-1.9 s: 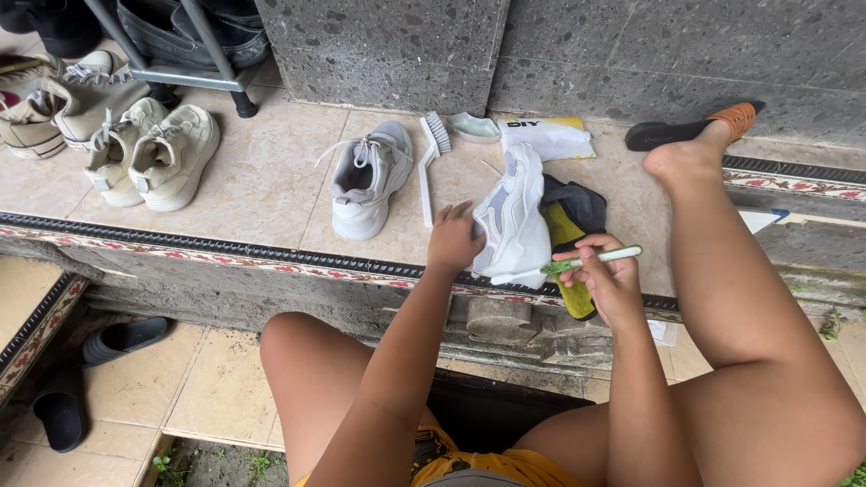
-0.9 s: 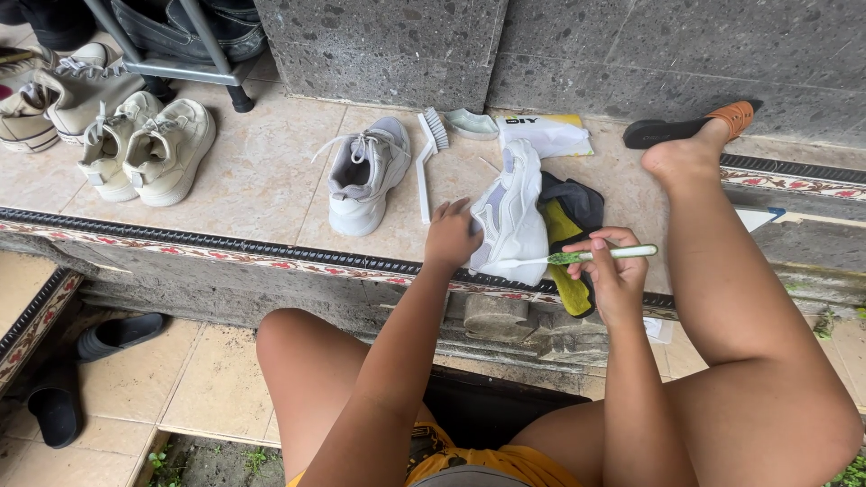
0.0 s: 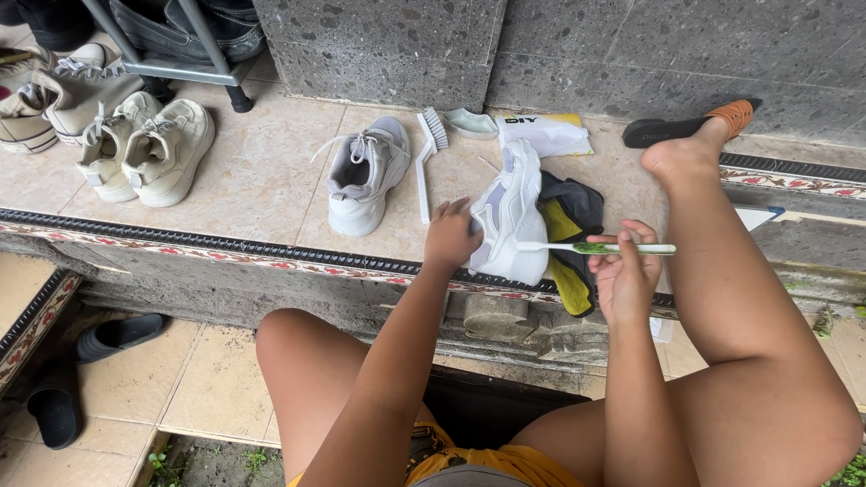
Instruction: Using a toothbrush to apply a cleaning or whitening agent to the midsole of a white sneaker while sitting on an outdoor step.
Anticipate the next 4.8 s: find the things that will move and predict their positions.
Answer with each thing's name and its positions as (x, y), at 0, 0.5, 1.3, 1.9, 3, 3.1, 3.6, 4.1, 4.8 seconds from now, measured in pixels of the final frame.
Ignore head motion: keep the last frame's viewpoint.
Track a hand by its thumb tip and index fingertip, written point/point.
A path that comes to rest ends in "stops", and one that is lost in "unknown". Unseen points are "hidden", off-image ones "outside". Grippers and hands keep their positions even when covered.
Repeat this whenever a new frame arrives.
white and green toothbrush: (595, 248) (612, 239) (595, 250) (600, 249) (616, 238) (612, 246) (614, 242) (616, 238) (610, 243)
right hand: (624, 232)/(626, 226) (633, 239)/(640, 243) (603, 255)/(613, 261) (608, 252)/(619, 248) (649, 232)/(661, 235) (647, 232)/(658, 236) (650, 231)/(661, 226) stops

